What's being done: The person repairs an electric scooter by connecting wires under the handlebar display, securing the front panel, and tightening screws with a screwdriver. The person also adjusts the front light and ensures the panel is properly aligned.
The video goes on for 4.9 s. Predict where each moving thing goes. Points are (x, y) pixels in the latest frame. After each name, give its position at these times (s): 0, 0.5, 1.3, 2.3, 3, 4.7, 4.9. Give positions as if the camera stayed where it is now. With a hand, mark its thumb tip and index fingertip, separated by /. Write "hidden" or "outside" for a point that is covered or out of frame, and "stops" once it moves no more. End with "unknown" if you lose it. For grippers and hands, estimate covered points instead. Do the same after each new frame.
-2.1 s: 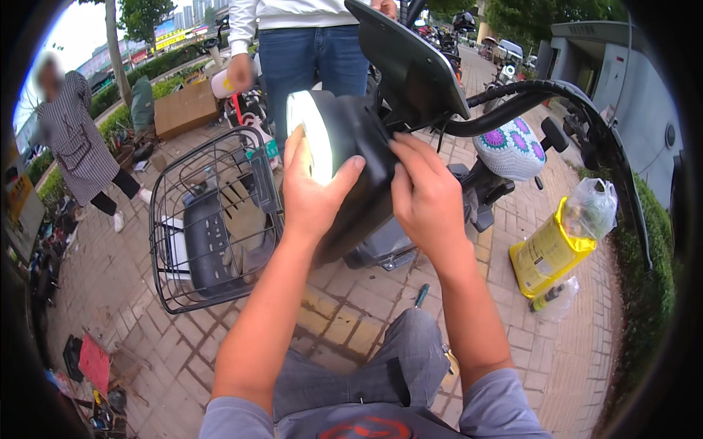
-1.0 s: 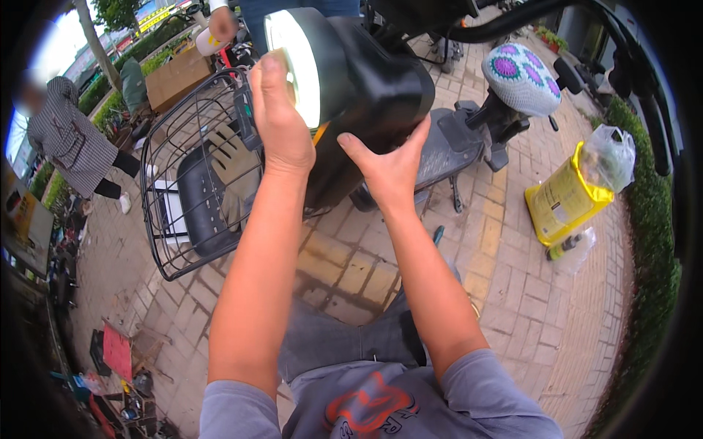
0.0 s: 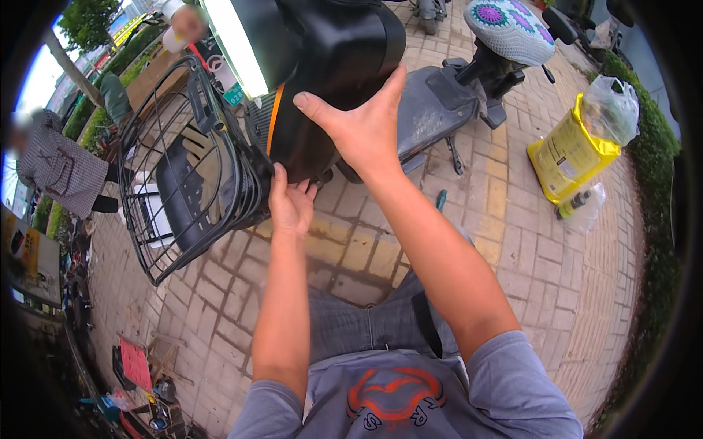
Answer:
teal-handled screwdriver: (440, 202) (440, 202) (440, 202) (431, 217) (413, 219) (376, 208) (379, 198)
black scooter front panel with headlight: (313, 77) (311, 80) (330, 86) (297, 151) (264, 149) (309, 179) (309, 171)
left hand: (276, 165)/(292, 155) (278, 163)/(297, 152) (288, 162)/(305, 152) (262, 165)/(284, 151) (261, 171)/(246, 166) (288, 187)/(292, 175) (289, 182)/(292, 171)
right hand: (306, 98)/(384, 63) (310, 95)/(378, 62) (316, 97)/(381, 60) (426, 203)/(424, 201) (421, 224)/(418, 220) (345, 170)/(341, 191) (370, 199)/(367, 205)

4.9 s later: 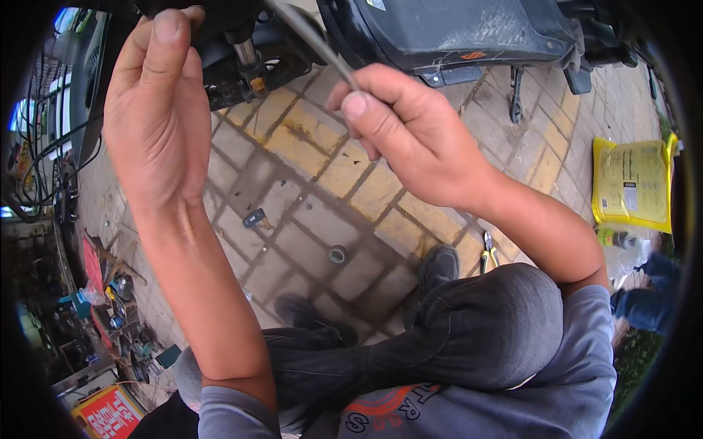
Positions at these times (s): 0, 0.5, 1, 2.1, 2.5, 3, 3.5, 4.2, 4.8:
teal-handled screwdriver: (357, 90) (354, 118) (358, 113) (346, 115) (407, 59) (373, 13) outside outside outside
black scooter front panel with headlight: (209, 11) hidden hidden outside hidden hidden hidden hidden hidden
left hand: (145, 36)/(164, 12) (155, 48)/(186, 36) (158, 39)/(182, 19) (175, 37)/(188, 17) (147, 40)/(147, 27) (132, 42)/(154, 28) (139, 35)/(191, 13) (139, 45)/(202, 20) (151, 42)/(210, 17)
right hand: (347, 92)/(345, 105) (347, 123)/(353, 123) (355, 115)/(360, 111) (348, 117)/(343, 124) (424, 58)/(421, 57) (406, 16)/(408, 16) (402, 10)/(404, 19) outside outside

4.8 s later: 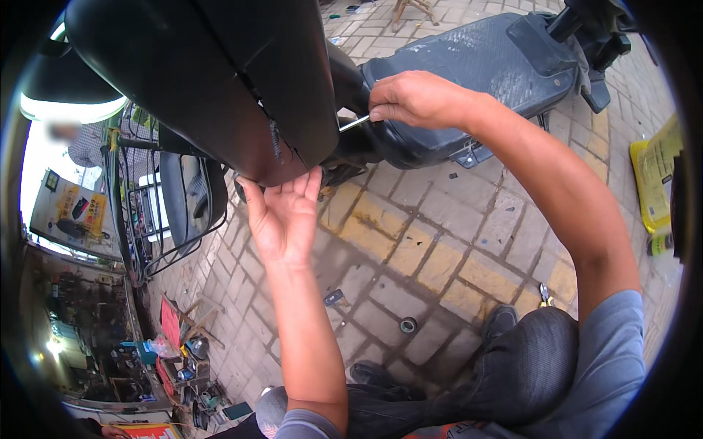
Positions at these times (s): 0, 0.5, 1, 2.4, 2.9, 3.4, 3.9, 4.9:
teal-handled screwdriver: (376, 114) (387, 114) (381, 115) (375, 142) (378, 194) (372, 206) (374, 214) (367, 234)
black scooter front panel with headlight: (187, 88) (185, 83) (186, 81) (125, 105) (83, 103) (104, 89) (92, 85) (66, 47)
right hand: (377, 120)/(379, 110) (372, 123)/(379, 112) (374, 125)/(378, 113) (321, 170)/(330, 161) (369, 204)/(374, 204) (361, 209)/(372, 220) (357, 203)/(356, 220) (347, 206)/(339, 235)

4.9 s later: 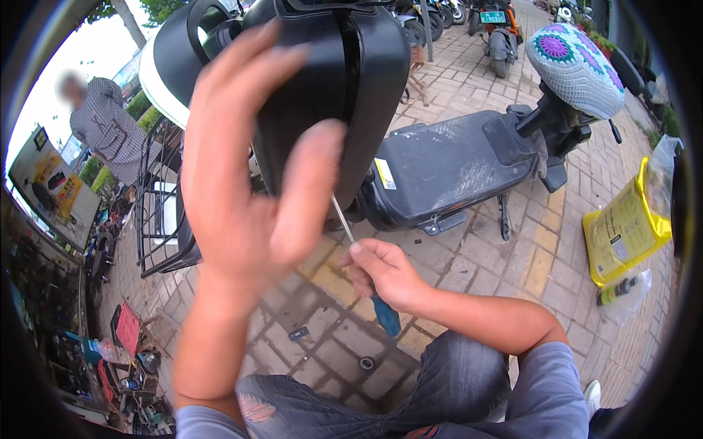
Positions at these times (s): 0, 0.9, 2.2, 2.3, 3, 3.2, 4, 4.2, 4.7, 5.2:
teal-handled screwdriver: (365, 266) (389, 259) (412, 188) (444, 186) (469, 292) (468, 292) (446, 305) (440, 296) (496, 311) (467, 268)
black scooter front panel with headlight: (302, 104) (302, 113) (313, 115) (300, 151) (251, 103) stops
left hand: (324, 134)/(302, 61) (329, 196)/(265, 160) (353, 191)/(265, 150) (345, 190)/(259, 153) (380, 264)/(363, 241) (394, 292)/(393, 284) (411, 316)/(420, 320) (409, 303)/(421, 305) (413, 268)/(421, 269) (383, 224)/(393, 219)
right hand: (355, 245)/(344, 264) (373, 246)/(372, 268) (376, 179)/(380, 135) (414, 176)/(410, 162) (465, 298)/(467, 295) (465, 299)/(468, 295) (435, 308)/(436, 305) (427, 302)/(428, 300) (490, 311)/(490, 317) (491, 295)/(493, 272)

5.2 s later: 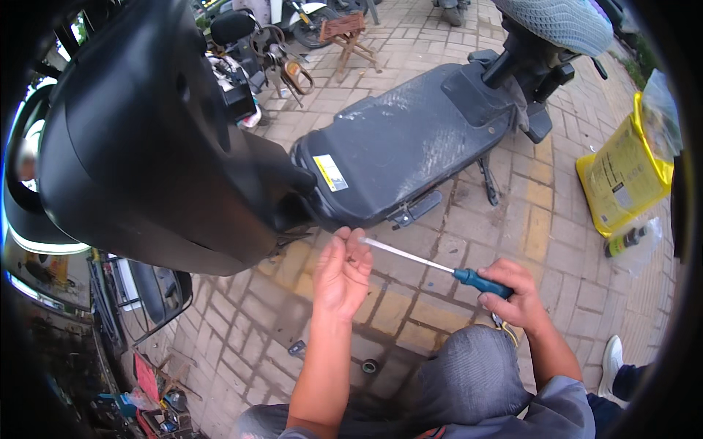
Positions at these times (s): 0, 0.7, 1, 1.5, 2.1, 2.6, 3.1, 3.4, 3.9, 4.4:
teal-handled screwdriver: (448, 271) (431, 258) (434, 256) (435, 142) (406, 72) (373, 48) (373, 48) (365, 54) (363, 61) (355, 71)
left hand: (334, 240)/(345, 230) (303, 228)/(320, 215) (300, 226)/(320, 212) (283, 125)/(308, 88) (276, 98)/(285, 43) (283, 72)/(293, 34) (286, 61)/(298, 37) (306, 53)/(313, 43) (289, 39)/(322, 37) (305, 119)/(352, 117)
right hand: (482, 298)/(481, 272) (477, 287)/(474, 262) (480, 294)/(481, 258) (513, 159)/(504, 145) (498, 63)/(481, 53) (476, 15)/(456, 15) (490, 13)/(450, 11) (480, 19)/(445, 20) (471, 28)/(435, 28) (472, 19)/(437, 25)

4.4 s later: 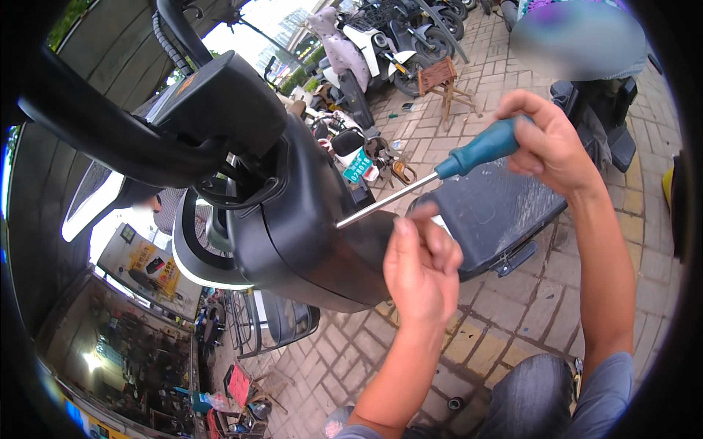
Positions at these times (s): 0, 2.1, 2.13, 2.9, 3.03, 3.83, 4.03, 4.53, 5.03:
teal-handled screwdriver: (435, 176) (428, 166) (427, 165) (493, 290) (480, 285) (444, 274) (446, 270) (431, 255) (428, 265)
left hand: (403, 219)/(436, 212) (458, 334)/(462, 329) (457, 333)/(461, 329) (410, 299)/(415, 291) (407, 299)/(409, 288) (380, 292)/(384, 277) (381, 287)/(386, 272) (380, 278)/(384, 267) (379, 280)/(382, 272)
right hand: (512, 111)/(491, 117) (481, 137)/(479, 132) (480, 135)/(482, 135) (526, 289)/(530, 280) (513, 285)/(519, 274) (476, 269)/(475, 265) (476, 264)/(474, 263) (466, 254)/(460, 232) (461, 253)/(454, 243)

